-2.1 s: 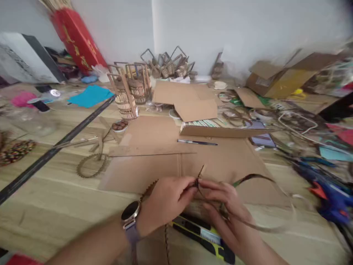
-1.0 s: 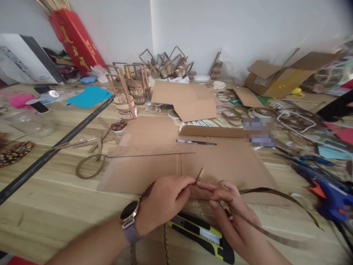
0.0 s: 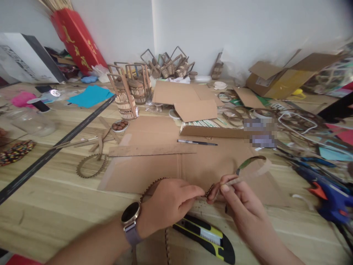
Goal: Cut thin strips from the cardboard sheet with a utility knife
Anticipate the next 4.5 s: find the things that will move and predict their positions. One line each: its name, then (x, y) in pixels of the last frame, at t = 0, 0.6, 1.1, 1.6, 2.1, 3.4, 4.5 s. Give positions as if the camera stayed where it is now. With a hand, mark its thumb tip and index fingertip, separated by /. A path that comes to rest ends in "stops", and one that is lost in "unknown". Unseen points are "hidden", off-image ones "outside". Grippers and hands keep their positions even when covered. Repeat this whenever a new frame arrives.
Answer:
braided cardboard strip: (193, 194) (194, 194) (190, 189) stops
left hand: (194, 193)/(205, 197) (195, 198)/(203, 200) (192, 195)/(199, 192) (196, 192)/(197, 194) (195, 192)/(197, 192) (200, 197)/(198, 193) (195, 194)/(199, 195)
right hand: (224, 183)/(219, 188) (221, 182)/(217, 192) (211, 198)/(212, 199) (212, 199)/(210, 201) (213, 199)/(210, 199) (216, 191)/(212, 192) (219, 189)/(215, 192)

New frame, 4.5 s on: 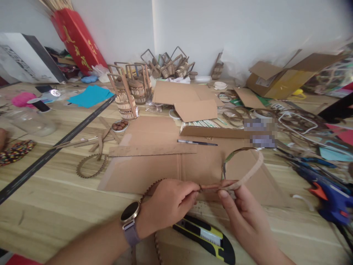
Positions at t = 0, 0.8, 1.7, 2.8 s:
braided cardboard strip: (189, 188) (189, 188) (189, 189) (194, 194)
left hand: (195, 194)/(199, 196) (200, 196)/(199, 193) (195, 194)/(198, 199) (200, 200)/(202, 201)
right hand: (219, 189)/(216, 192) (211, 196)/(206, 196) (214, 193)/(210, 194) (235, 183)/(234, 194)

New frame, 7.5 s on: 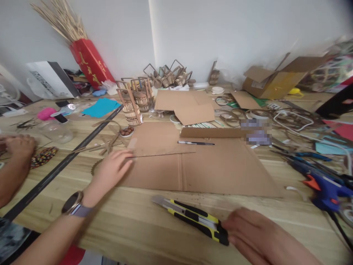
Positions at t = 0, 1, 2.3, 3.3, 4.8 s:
clear plastic ruler: (157, 150) (186, 176) (212, 180) (210, 183) (208, 179)
black and clear pen: (196, 144) (208, 150) (298, 194) (287, 200) (289, 200)
left hand: (130, 160)/(132, 156) (178, 178)/(181, 173) (195, 184)/(198, 184) (191, 184)/(198, 180) (192, 181)/(198, 179)

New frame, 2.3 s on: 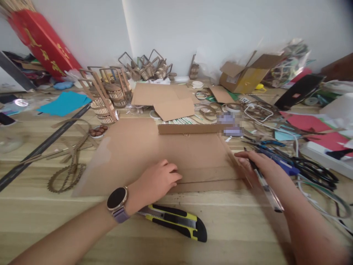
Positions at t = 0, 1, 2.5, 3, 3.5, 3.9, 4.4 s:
black and clear pen: (263, 181) (255, 187) (256, 188) (287, 200) (256, 190) (253, 190) (252, 189)
left hand: (175, 182)/(178, 181) (171, 182)/(179, 178) (172, 180)/(179, 176) (172, 180)/(180, 176) (170, 181)/(179, 177) (161, 184)/(169, 174) (159, 185)/(168, 174)
right hand: (239, 161)/(234, 159) (243, 178)/(245, 175) (241, 177)/(245, 171) (257, 168)/(257, 166) (244, 182)/(253, 176) (243, 184)/(253, 175) (243, 185)/(251, 176)

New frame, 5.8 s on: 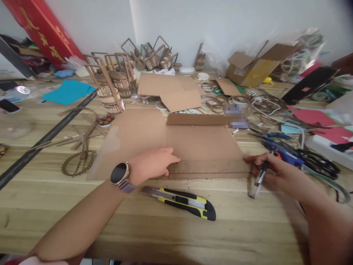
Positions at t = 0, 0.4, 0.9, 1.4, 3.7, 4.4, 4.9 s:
clear plastic ruler: (199, 167) (198, 167) (198, 167) (198, 168) (207, 168) stops
black and clear pen: (260, 177) (260, 177) (262, 177) (261, 178) (229, 185) (250, 176) (251, 176)
left hand: (166, 171)/(178, 162) (165, 172)/(177, 164) (164, 171)/(176, 165) (164, 171)/(176, 165) (172, 163)/(208, 165) (194, 170)/(198, 165) (171, 173)/(202, 171)
right hand: (250, 173)/(259, 168) (249, 173)/(257, 167) (250, 173)/(257, 167) (250, 172)/(257, 167) (197, 177)/(195, 180) (227, 170)/(228, 163) (226, 169)/(228, 162)

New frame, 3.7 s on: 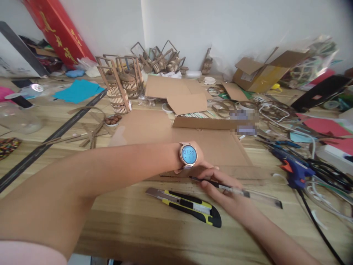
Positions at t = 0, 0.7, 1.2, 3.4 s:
black and clear pen: (237, 191) (258, 184) (258, 184) (249, 190)
left hand: (177, 165)/(214, 170) (199, 174)/(203, 169) (176, 175)/(208, 175) unknown
right hand: (204, 182)/(202, 184) (233, 176)/(234, 169) (232, 175)/(234, 168) (214, 180)/(207, 181)

